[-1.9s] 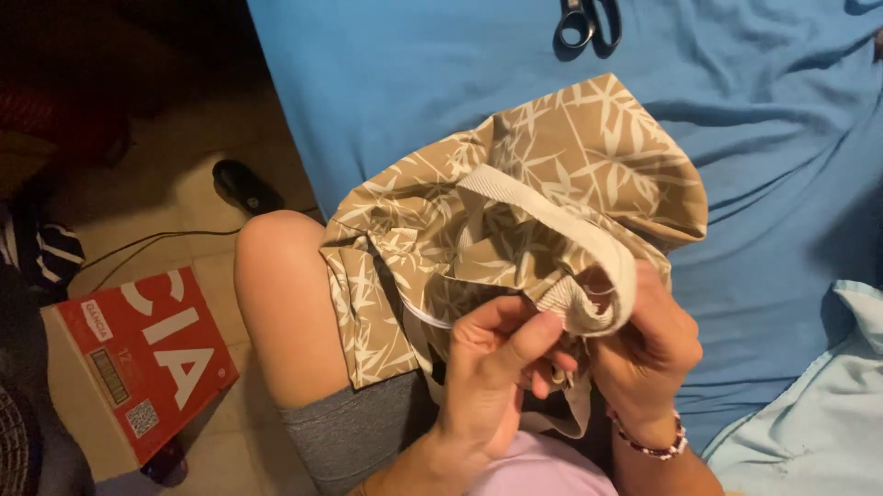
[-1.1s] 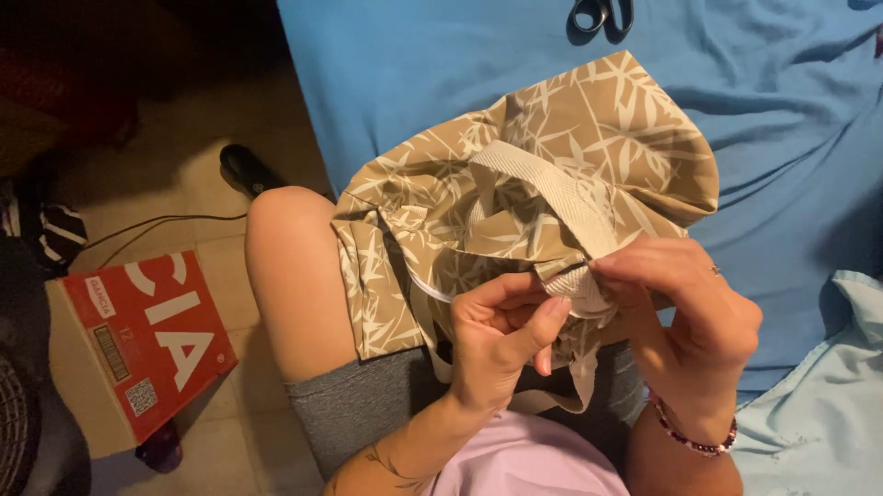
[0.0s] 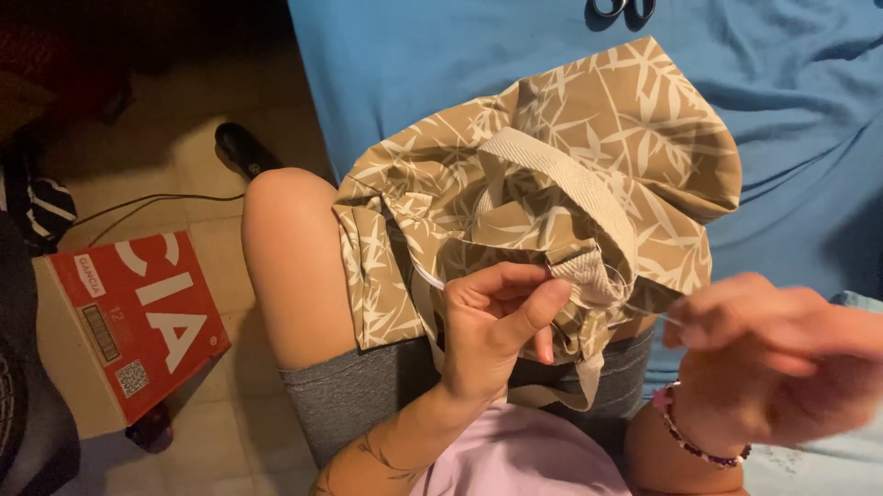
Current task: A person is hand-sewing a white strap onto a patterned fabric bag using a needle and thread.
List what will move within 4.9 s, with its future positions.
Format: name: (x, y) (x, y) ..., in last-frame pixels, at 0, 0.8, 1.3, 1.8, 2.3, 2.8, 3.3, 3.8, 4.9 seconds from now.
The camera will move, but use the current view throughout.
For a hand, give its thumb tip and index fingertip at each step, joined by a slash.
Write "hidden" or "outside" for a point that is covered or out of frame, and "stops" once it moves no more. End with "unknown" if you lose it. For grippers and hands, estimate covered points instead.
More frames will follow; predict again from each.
tan leaf-patterned fabric bag with white straps: (538, 204) (538, 201) (539, 202) (536, 203) (537, 208) (538, 205) (539, 185) (547, 170) (547, 168)
sewing needle with white thread: (665, 317) hidden hidden hidden hidden hidden hidden (555, 170) (561, 173)
left hand: (562, 291)/(556, 289) (561, 295)/(558, 288) (562, 298)/(558, 290) (565, 300)/(562, 285) (574, 307)/(548, 272) (581, 242)/(589, 210) (544, 179)/(548, 173) (548, 178)/(552, 168) (559, 187)/(560, 178)
right hand: (791, 366)/(783, 338) (628, 272)/(601, 264) (605, 263)/(595, 263) (569, 246)/(596, 264) (610, 230)/(580, 253) (573, 170)/(559, 190) (596, 184)/(553, 184) (585, 160)/(568, 176) (583, 167)/(579, 179)

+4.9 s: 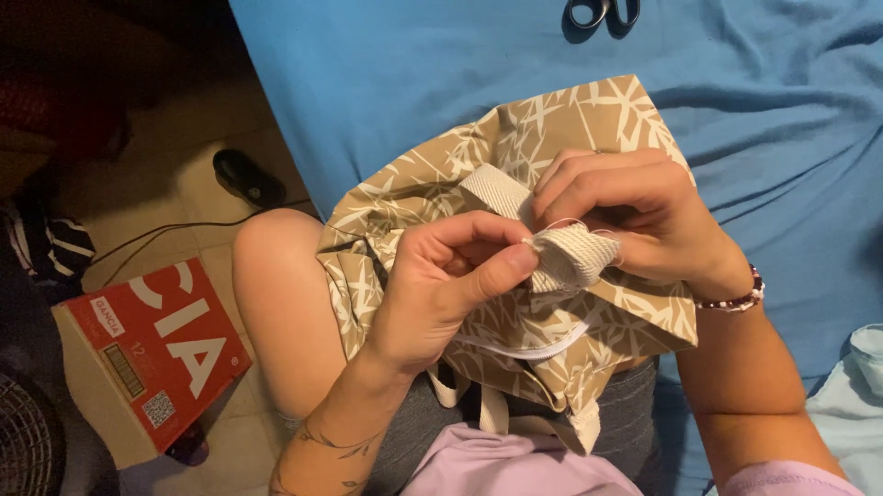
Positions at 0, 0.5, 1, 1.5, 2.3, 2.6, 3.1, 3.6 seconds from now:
tan leaf-patterned fabric bag with white straps: (516, 237) (515, 237) (513, 238) (512, 251) (509, 269) (507, 274) (505, 281) (512, 284)
sewing needle with white thread: (533, 240) (535, 243) (539, 276) (543, 311) (782, 440) (708, 367) (592, 254) (685, 346)
left hand: (529, 260)/(532, 246) (535, 261)/(539, 249) (526, 261)/(527, 245) (524, 275)/(521, 264) (505, 269)/(507, 245) (499, 274)/(506, 249) (519, 297)/(517, 282) (512, 293)/(497, 285)
right hand: (553, 237)/(553, 242) (554, 238)/(547, 244) (596, 201)/(595, 160) (555, 315)/(568, 297) outside outside (594, 255)/(597, 276) (728, 382)/(705, 370)

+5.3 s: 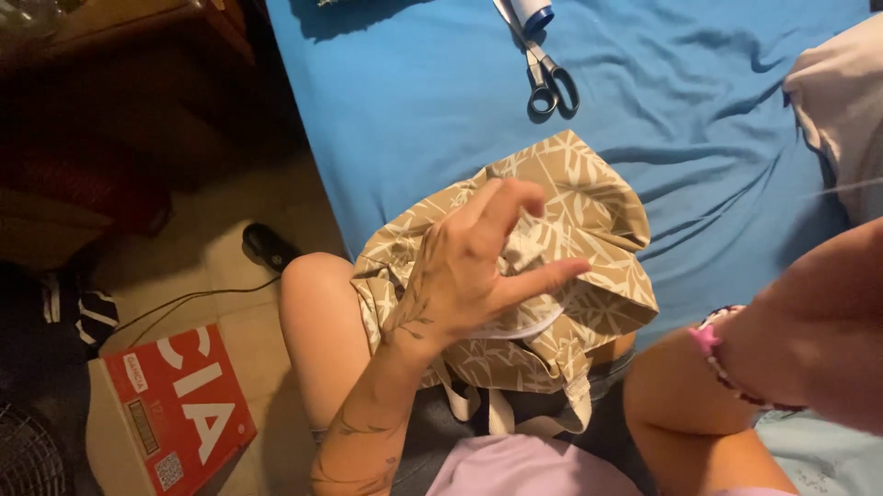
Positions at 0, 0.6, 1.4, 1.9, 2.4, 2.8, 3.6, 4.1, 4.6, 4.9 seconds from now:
tan leaf-patterned fabric bag with white straps: (519, 265) (532, 276) (519, 255) (518, 245) (511, 249) (510, 245) stops
sewing needle with white thread: (858, 186) (835, 193) (604, 311) (578, 297) (651, 247) (698, 217) (566, 262) (548, 265) stops
left hand: (579, 266)/(544, 222) (508, 340)/(508, 369) (517, 287)/(512, 291) (555, 265)/(533, 290) (517, 267)/(523, 264) (521, 265)/(518, 265) (524, 273)/(514, 255) (526, 275)/(515, 262) stops
right hand: outside (877, 249)/(850, 277) (621, 320)/(630, 315) (591, 315)/(599, 312) (647, 274)/(702, 182) (727, 228)/(735, 171) (604, 257)/(586, 268) (575, 263)/(598, 275) (577, 254)/(595, 274) (577, 255)/(590, 275)

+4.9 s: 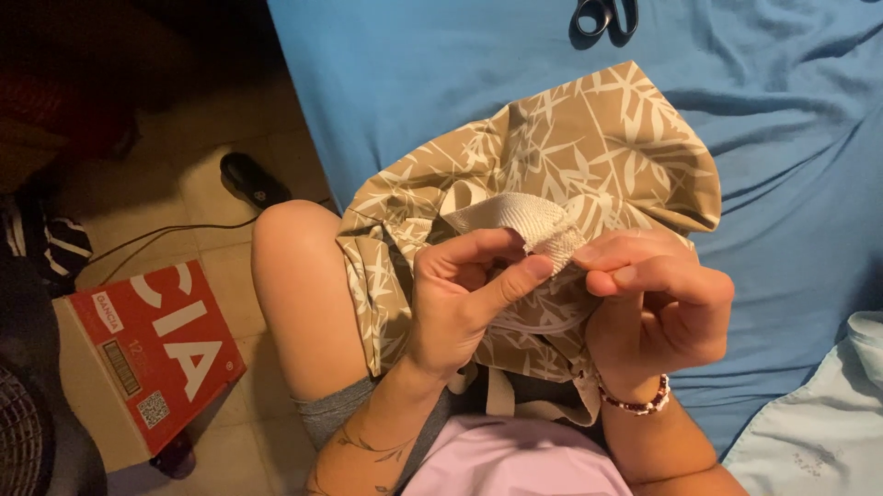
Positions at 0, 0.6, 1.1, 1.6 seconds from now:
sewing needle with white thread: (571, 258) (569, 251) (570, 245) (571, 239)
left hand: (544, 267)/(531, 250) (509, 258)/(522, 243) (571, 279)/(608, 240) (514, 198)/(518, 186)
right hand: (618, 252)/(633, 281) (607, 251)/(621, 276) (608, 242)/(614, 232) (583, 244)/(586, 244)

